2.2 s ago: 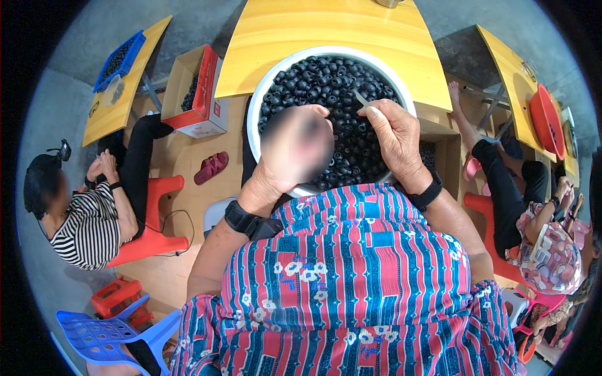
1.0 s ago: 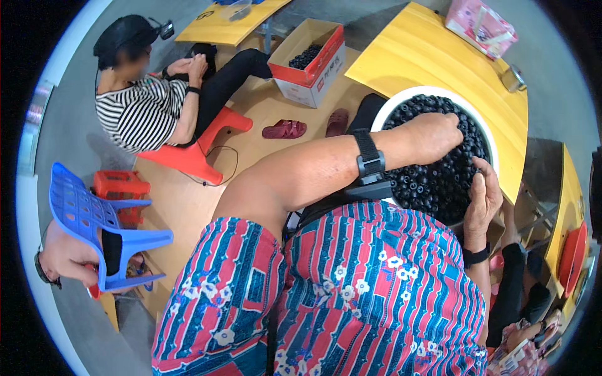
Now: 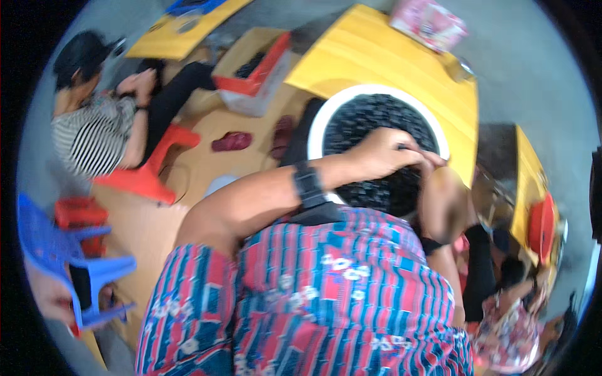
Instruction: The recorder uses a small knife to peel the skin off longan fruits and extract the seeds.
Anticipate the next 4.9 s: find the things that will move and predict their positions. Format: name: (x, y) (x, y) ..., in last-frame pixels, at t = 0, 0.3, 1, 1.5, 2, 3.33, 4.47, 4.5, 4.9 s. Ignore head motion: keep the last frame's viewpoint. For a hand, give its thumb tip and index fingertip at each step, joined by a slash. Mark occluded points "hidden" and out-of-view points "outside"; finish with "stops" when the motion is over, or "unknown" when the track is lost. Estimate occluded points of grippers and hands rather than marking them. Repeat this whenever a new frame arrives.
small yellow-handled knife: (429, 170) (421, 174) (407, 167) (395, 174) (393, 177) (410, 157) (404, 189) (403, 189) (400, 179)
dark round longan fruit: (402, 148) (408, 164) (391, 162) (388, 164) (387, 167) (386, 169) (392, 160) (391, 159) (393, 166)
left hand: (417, 157)/(413, 155) (411, 154)/(409, 163) (389, 156)/(393, 164) (386, 163)/(389, 167) (384, 167)/(387, 170) (385, 168)/(386, 172) (389, 156)/(395, 162) (389, 155)/(395, 161) (393, 165)/(393, 169)
right hand: (423, 160)/(421, 153) (402, 169)/(407, 153) (403, 175)/(404, 167) (390, 180)/(398, 172) (388, 182)/(397, 177) (410, 164)/(410, 165) (397, 184)/(401, 172) (396, 186)/(401, 174) (392, 184)/(404, 173)

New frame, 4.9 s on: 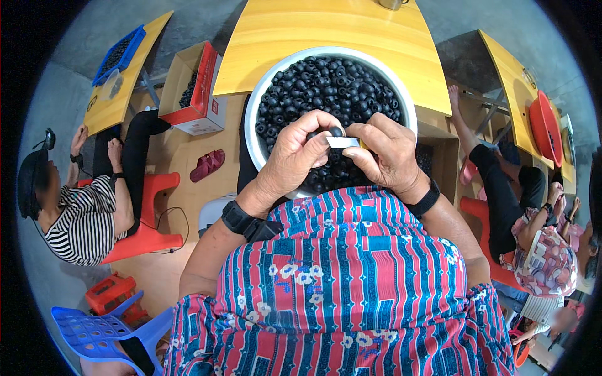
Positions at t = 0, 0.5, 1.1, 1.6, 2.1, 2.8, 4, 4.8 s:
small yellow-handled knife: (352, 142) (350, 141) (455, 142) (522, 150) (471, 126) (380, 100) (350, 125) (341, 146)
dark round longan fruit: (335, 133) (334, 135) (369, 132) (459, 149) hidden hidden hidden hidden
left hand: (331, 133)/(339, 134) (331, 136)/(337, 137) (366, 133)/(368, 135) (474, 129)/(462, 126) (379, 123)/(389, 121) (338, 156)/(348, 143) (317, 128)/(338, 127) (317, 135)/(328, 138)
right hand: (344, 152)/(353, 133) (343, 151)/(354, 135) (459, 99)/(447, 98) (535, 159)/(521, 150) (482, 135)/(470, 133) (384, 113)/(374, 116) (332, 145)/(332, 121) (339, 155)/(345, 142)

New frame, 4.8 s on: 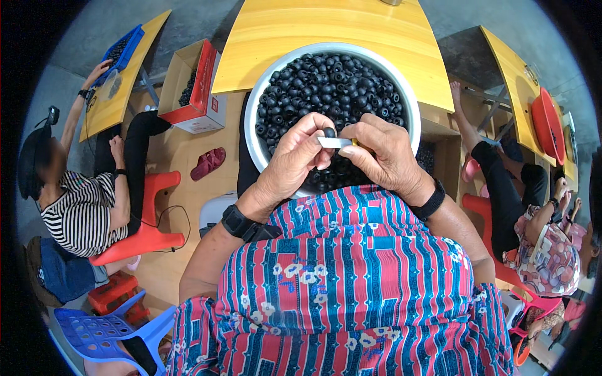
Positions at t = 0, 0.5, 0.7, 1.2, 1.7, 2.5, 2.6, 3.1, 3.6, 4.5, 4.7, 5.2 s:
small yellow-handled knife: (345, 143) (344, 145) (345, 144) (346, 144) (344, 145) (351, 115) (361, 119) (350, 138) (353, 150) (358, 131) stops
right hand: (343, 152)/(349, 139) (342, 154)/(349, 142) (344, 155)/(350, 142) (343, 155)/(351, 141) (343, 156)/(352, 144) (352, 126)/(359, 120) (351, 132)/(352, 118) (346, 140)/(333, 118) (348, 139)/(340, 128) (344, 142)/(336, 124) (342, 143)/(336, 122) (343, 143)/(340, 121)

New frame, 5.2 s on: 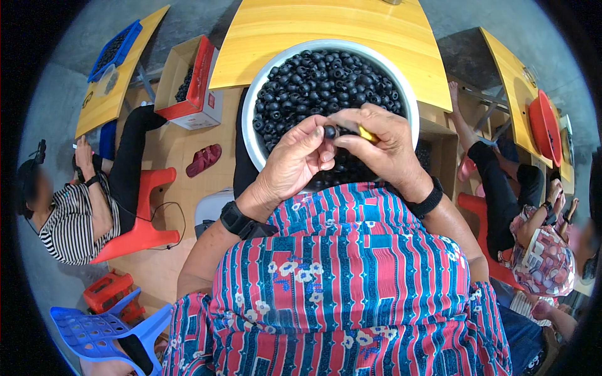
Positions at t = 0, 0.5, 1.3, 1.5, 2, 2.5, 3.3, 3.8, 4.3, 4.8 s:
small yellow-handled knife: (357, 129) (343, 140) (342, 135) (343, 135) (343, 137) (342, 136) (352, 130) (347, 147) (370, 127) (357, 146)
right hand: (342, 141)/(339, 119) (338, 151)/(349, 138) (338, 148)/(352, 136) (339, 144)/(351, 134) (339, 147)/(349, 136) (340, 146)/(350, 136) (337, 140)/(334, 117) (346, 139)/(337, 123) (341, 138)/(347, 122) (343, 138)/(341, 124)

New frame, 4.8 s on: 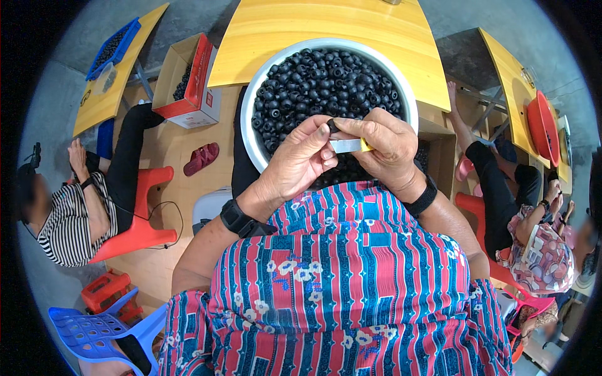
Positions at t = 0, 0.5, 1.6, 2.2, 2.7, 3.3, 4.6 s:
small yellow-handled knife: (356, 145) (347, 139) (343, 139) (343, 129) (338, 122) (346, 107) (357, 123)
dark round longan fruit: (333, 125) (326, 128) (326, 130) (323, 122) (318, 116) (322, 123) (335, 137)
left hand: (318, 128)/(335, 123) (314, 121)/(329, 126) (314, 127)/(329, 132) (312, 123)/(325, 119) (308, 117)/(318, 109) (310, 119)/(326, 125) (326, 128)/(350, 127)
right hand: (341, 137)/(339, 123) (339, 150)/(351, 133) (338, 150)/(348, 136) (338, 140)/(349, 129) (336, 128)/(348, 129) (355, 116)/(351, 120) (336, 141)/(336, 131)

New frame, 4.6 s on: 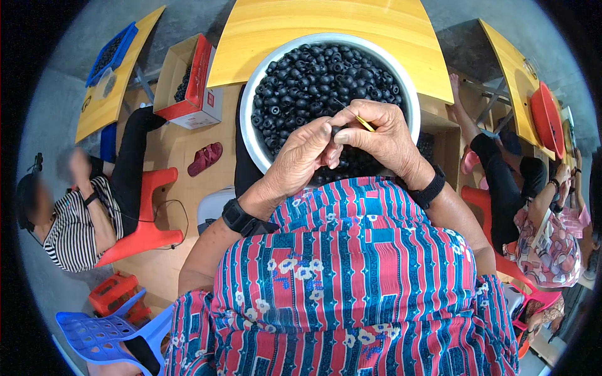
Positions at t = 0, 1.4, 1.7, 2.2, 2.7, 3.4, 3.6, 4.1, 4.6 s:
small yellow-handled knife: (357, 118) (363, 113) (362, 114) (362, 114) (385, 103) (377, 105) (375, 106) (367, 112) (365, 118)
left hand: (326, 124)/(350, 122) (326, 123)/(338, 142) (324, 124)/(338, 141) (321, 123)/(334, 139) (306, 120)/(308, 104) (321, 120)/(314, 104) (323, 117)/(316, 105) (337, 125)/(328, 123) (332, 116)/(343, 117)
right hand: (337, 137)/(336, 127) (343, 126)/(341, 124) (341, 129)/(341, 125) (342, 132)/(345, 129) (356, 113)/(358, 113) unknown

